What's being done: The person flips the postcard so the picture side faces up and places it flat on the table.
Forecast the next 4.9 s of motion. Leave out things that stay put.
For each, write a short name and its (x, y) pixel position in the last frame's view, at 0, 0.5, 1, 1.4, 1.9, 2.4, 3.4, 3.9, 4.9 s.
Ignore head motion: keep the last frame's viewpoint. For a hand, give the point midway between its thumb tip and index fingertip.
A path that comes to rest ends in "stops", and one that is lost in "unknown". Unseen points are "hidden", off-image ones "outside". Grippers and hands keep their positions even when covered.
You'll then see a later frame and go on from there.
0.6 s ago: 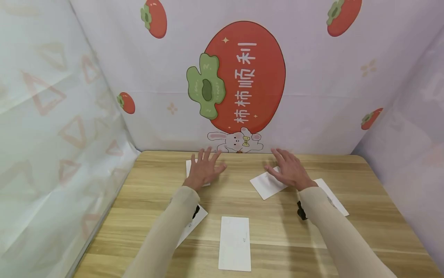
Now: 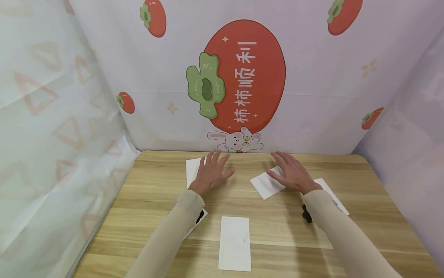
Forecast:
left hand: (231, 162) (238, 167) (245, 169) (252, 173) (260, 180) (266, 187) (264, 190) (265, 190) (261, 189)
right hand: (271, 163) (273, 167) (276, 169) (278, 173) (282, 178) (282, 180) (281, 180) (281, 181) (285, 187)

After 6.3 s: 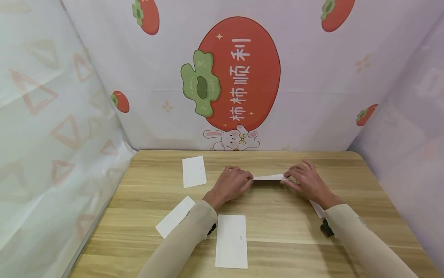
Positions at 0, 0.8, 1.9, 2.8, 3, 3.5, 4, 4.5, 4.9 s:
left hand: (253, 181) (249, 177) (250, 171) (252, 171) (252, 173) (253, 175) (252, 176) (252, 180) (252, 182)
right hand: (286, 182) (283, 175) (282, 172) (280, 174) (280, 174) (280, 176) (279, 178) stops

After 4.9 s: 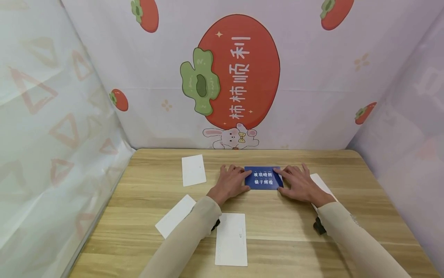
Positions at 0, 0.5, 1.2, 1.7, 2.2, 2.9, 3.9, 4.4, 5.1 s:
left hand: (252, 180) (251, 182) (249, 182) (246, 184) (239, 188) (233, 194) (226, 203) (222, 210) (220, 218)
right hand: (277, 180) (278, 182) (278, 183) (274, 185) (270, 189) (261, 199) (250, 222) (243, 236) (234, 253)

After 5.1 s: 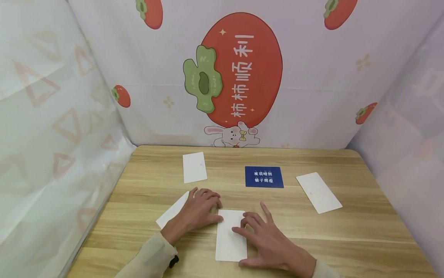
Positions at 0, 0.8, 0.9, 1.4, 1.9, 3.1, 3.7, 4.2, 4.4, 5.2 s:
white postcard with large blue Chinese characters: (232, 236) (232, 235) (232, 235) (233, 232) (235, 230) (239, 222) stops
right hand: (235, 250) (236, 251) (236, 251) (241, 248) (247, 243) (259, 238) (262, 236) (263, 234) (263, 229) (259, 225)

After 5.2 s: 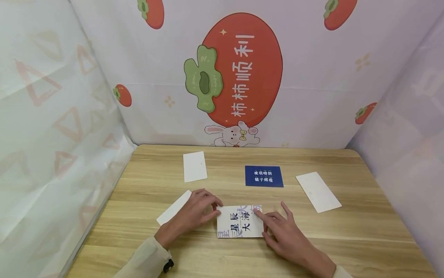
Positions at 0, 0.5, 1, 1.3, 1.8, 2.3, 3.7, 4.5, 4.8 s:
left hand: (221, 211) (222, 215) (224, 221) (224, 221) (224, 222) (224, 223) (212, 218) (196, 215) (190, 215)
right hand: (259, 223) (259, 228) (257, 233) (256, 235) (257, 237) (257, 238) (240, 223) (226, 214) (221, 211)

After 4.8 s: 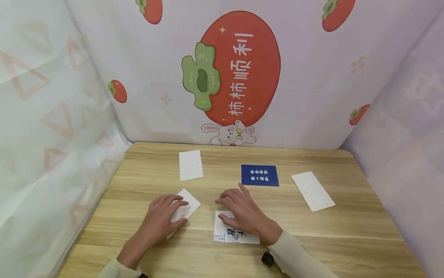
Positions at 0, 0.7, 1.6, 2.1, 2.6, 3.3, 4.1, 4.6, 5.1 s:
left hand: (186, 213) (176, 215) (168, 216) (167, 219) (167, 222) (167, 222) (166, 220) (166, 220) (163, 222)
right hand: (217, 210) (208, 206) (197, 207) (190, 206) (186, 206) stops

